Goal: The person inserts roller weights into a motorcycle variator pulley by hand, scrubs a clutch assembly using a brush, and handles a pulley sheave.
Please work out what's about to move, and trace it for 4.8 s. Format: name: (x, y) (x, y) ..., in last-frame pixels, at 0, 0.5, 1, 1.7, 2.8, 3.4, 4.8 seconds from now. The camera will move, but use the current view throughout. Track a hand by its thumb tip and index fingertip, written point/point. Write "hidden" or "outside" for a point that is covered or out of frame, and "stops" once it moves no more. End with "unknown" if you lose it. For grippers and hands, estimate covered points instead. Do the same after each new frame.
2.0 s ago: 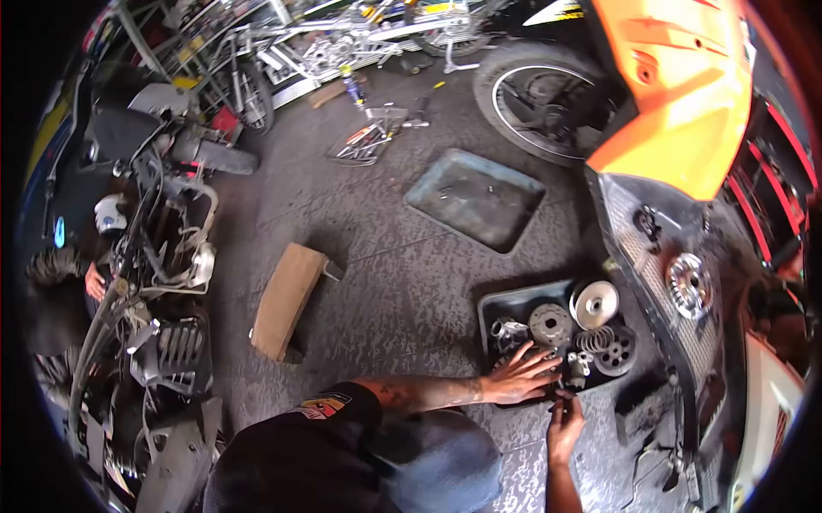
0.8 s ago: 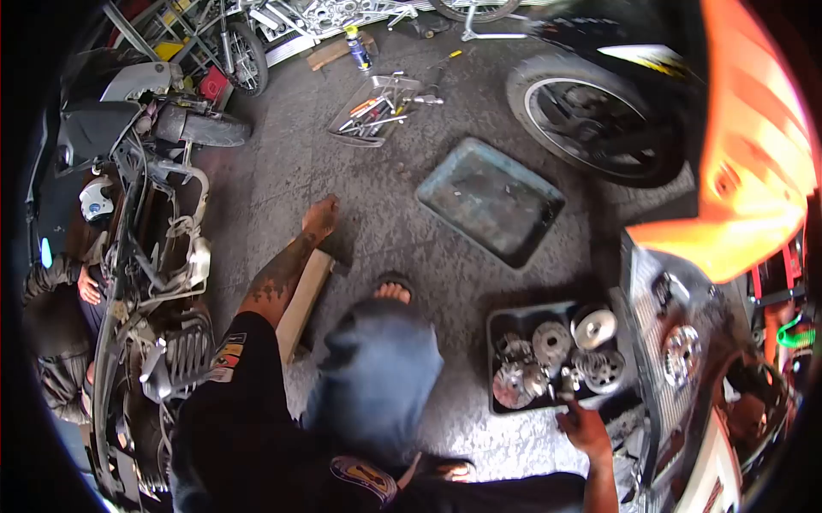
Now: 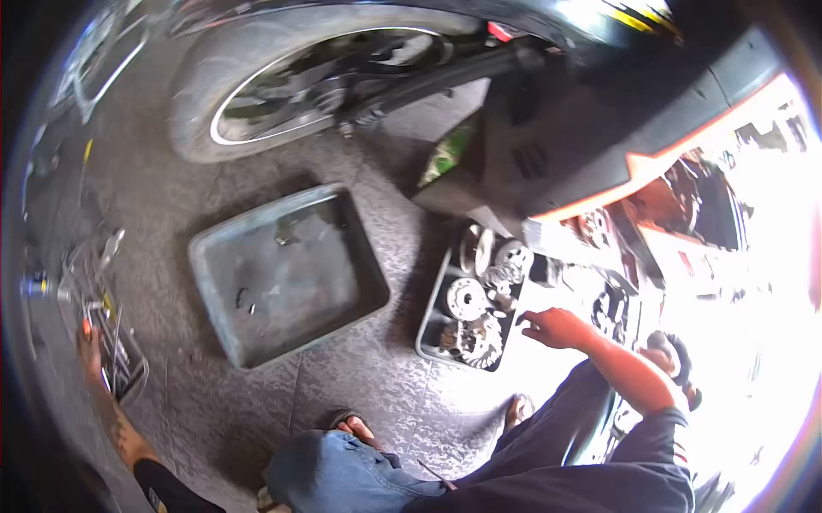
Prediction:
orange-handled pliers: (87, 327) (87, 345) (552, 383) (627, 382) (630, 394) (636, 395) hidden
left hand: (91, 315)/(83, 317) (99, 346)/(89, 338) (537, 392)/(519, 382) (467, 394)/(449, 411) (532, 397)/(512, 414) (550, 379)/(540, 392) (491, 316)/(470, 273)
right hand: (526, 333)/(524, 321) (546, 339)/(538, 324) (561, 395)/(553, 366) (622, 386)/(630, 376) (627, 397)/(620, 401) (633, 398)/(627, 401) (506, 310)/(515, 290)

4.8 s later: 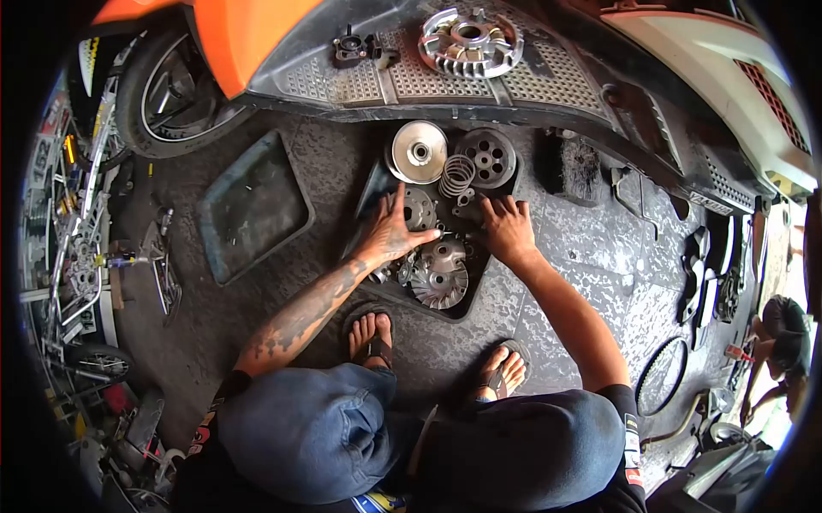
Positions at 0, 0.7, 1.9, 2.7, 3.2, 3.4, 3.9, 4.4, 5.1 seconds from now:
round clutch shoe assembly: (416, 210) (377, 205) (382, 196) (373, 195) stops
finned pulley sheave: (439, 281) (439, 281) (439, 281) (440, 281) (393, 196) (411, 194) (416, 198) (408, 213) (408, 213)
metal variator ramp plate: (447, 254) (446, 255) (500, 254) (514, 271) (501, 277) (472, 263) (452, 229) stops
left hand: (435, 237)/(398, 182) (378, 198)/(376, 188) (382, 188)/(367, 178) (444, 274)/(452, 258) (392, 185)/(384, 169) (410, 187)/(405, 170) (406, 187)/(406, 166) (383, 123)/(378, 114) (358, 206)/(344, 189)
right hand: (477, 232)/(486, 201) (452, 272)/(454, 248) (512, 251)/(509, 252) (529, 270)/(532, 267) (513, 271)/(517, 261) (485, 263)/(493, 253) (473, 248)/(481, 230) (486, 286)/(485, 280) (488, 299)/(486, 289)

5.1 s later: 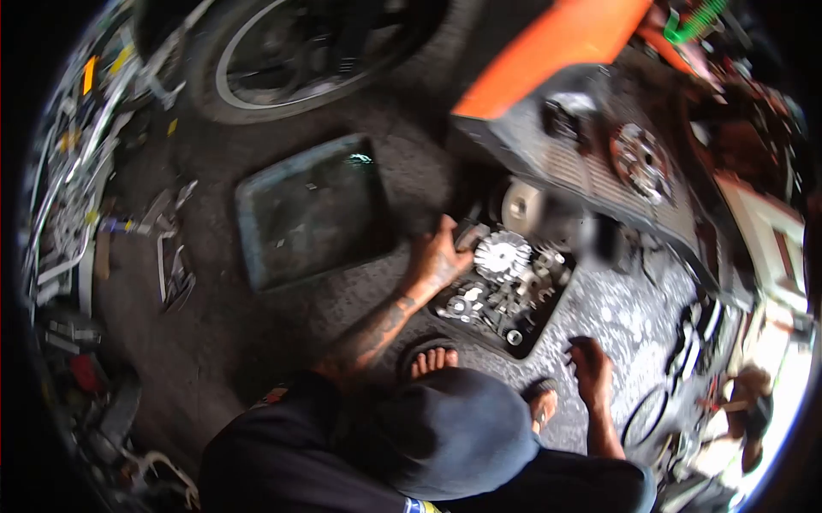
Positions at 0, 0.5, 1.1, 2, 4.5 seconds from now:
round clutch shoe assembly: (467, 239) (556, 340) (571, 371) (572, 395) hidden
left hand: (468, 248)/(454, 227) (549, 344)/(554, 314) (590, 354)/(586, 354) (612, 400)/(581, 374) unknown
right hand: (577, 351)/(574, 342) (566, 347)/(588, 299) (599, 389)/(620, 364) (607, 484)/(604, 480) (745, 450)/(738, 454)

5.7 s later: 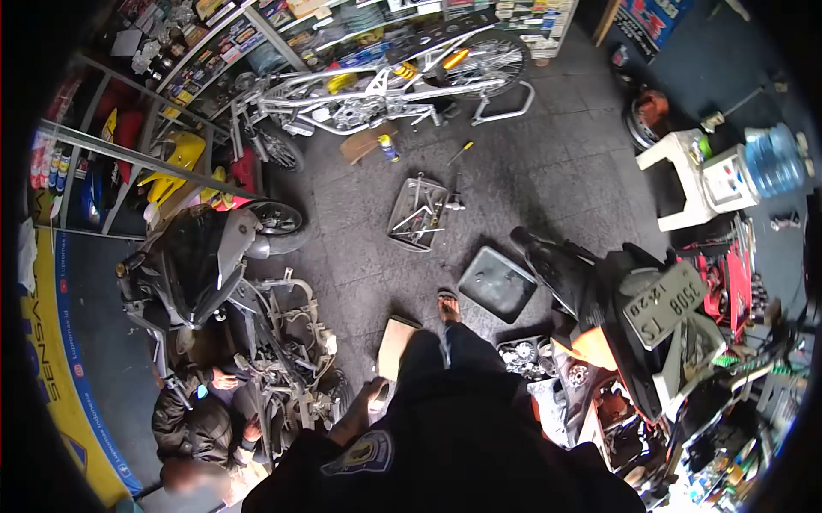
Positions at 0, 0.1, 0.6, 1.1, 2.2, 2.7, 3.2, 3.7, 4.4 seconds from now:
round clutch shoe assembly: (379, 395) (374, 372) (491, 288) (598, 194) (703, 256) (678, 232) (702, 248) (704, 236) (669, 134)
wooden scrub brush: hidden hidden hidden hidden hidden hidden hidden (766, 270) (679, 137)
left hand: (387, 378)/(381, 384) (383, 355)/(374, 358) (413, 220)/(418, 213) (537, 76)/(528, 84) (741, 263)/(740, 264) (748, 273)/(749, 276) (746, 246)/(750, 249) (763, 269)/(767, 270) (686, 131)/(687, 133)
right hand: (520, 397)/(519, 397) (520, 379)/(518, 379) (542, 279)/(540, 282) (603, 189)/(600, 194) (707, 248)/(700, 257) (685, 224)/(673, 233) (708, 243)/(697, 247) (704, 233)/(700, 249) (664, 125)/(660, 142)

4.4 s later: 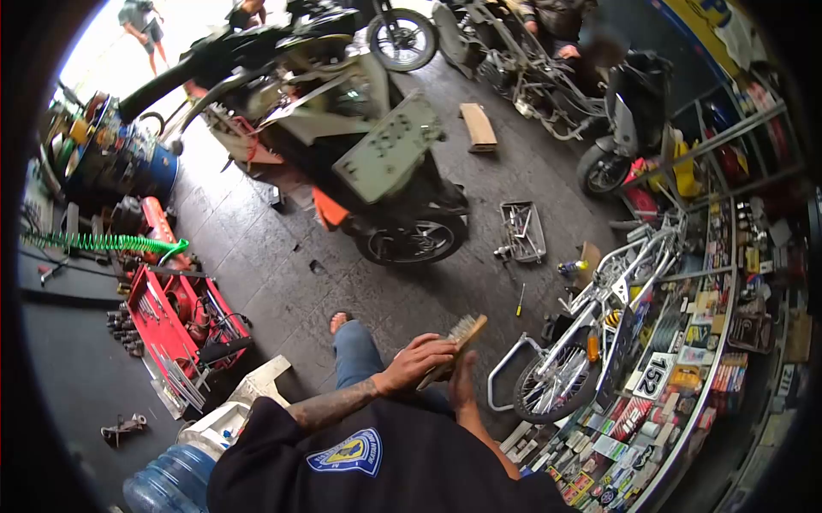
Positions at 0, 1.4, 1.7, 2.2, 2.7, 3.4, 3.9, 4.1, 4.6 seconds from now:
round clutch shoe assembly: (443, 366) (492, 75) (467, 40) (399, 13) (354, 50) (355, 104) (361, 114) (357, 114) (366, 115)
wooden scrub brush: (460, 341) (521, 52) (481, 24) (403, 2) (347, 27) (340, 86) (345, 95) (358, 88) (345, 107)
left hand: (440, 372)/(450, 358) (476, 70)/(487, 70) (451, 38)/(459, 37) (382, 17)/(387, 19) (341, 57)/(346, 61) (342, 108)/(348, 106) (344, 121)/(350, 121) (347, 118)/(352, 116) (355, 120)/(360, 119)
right hand: (470, 355)/(444, 349) (524, 59)/(517, 57) (483, 27)/(477, 30) (405, 8)/(396, 9) (354, 29)/(339, 33) (345, 84)/(336, 86) (341, 91)/(339, 95) (350, 89)/(348, 90) (342, 103)/(342, 103)

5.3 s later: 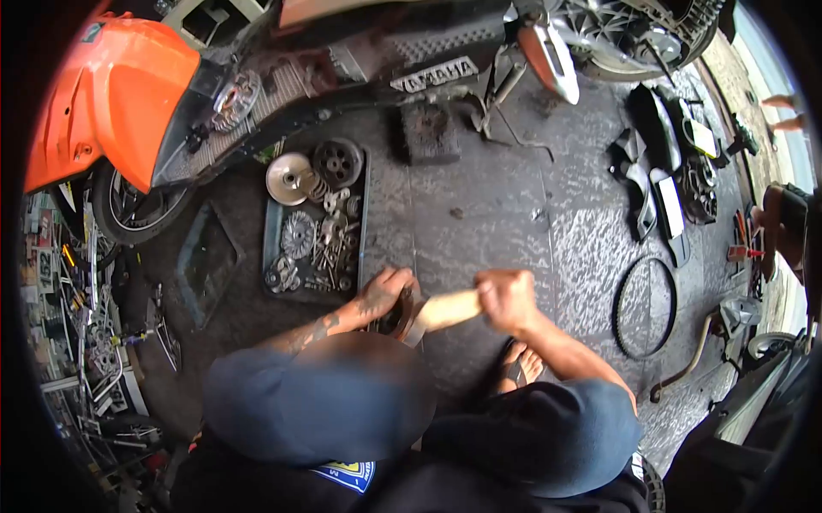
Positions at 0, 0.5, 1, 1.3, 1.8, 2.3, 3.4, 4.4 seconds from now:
round clutch shoe assembly: (399, 313) (410, 320) (412, 318) (422, 328) (457, 327) (479, 279) (466, 284) (459, 295)
wooden scrub brush: (448, 309) (464, 282) (461, 340) (531, 264) (523, 309) (503, 279) (528, 280) (509, 292)
left hand: (409, 267)/(416, 290) (419, 270)/(425, 290) (424, 274)/(432, 295) (433, 274)/(439, 300) (486, 308)/(501, 296) (486, 301)/(495, 270) (467, 308)/(457, 291) (470, 314)/(458, 293)
right hand: (477, 280)/(479, 287) (489, 267)/(494, 284) (478, 303)/(481, 310) (543, 264)/(539, 280) (479, 339)/(494, 303) (499, 297)/(518, 271) (552, 273)/(543, 289) (546, 274)/(540, 292)

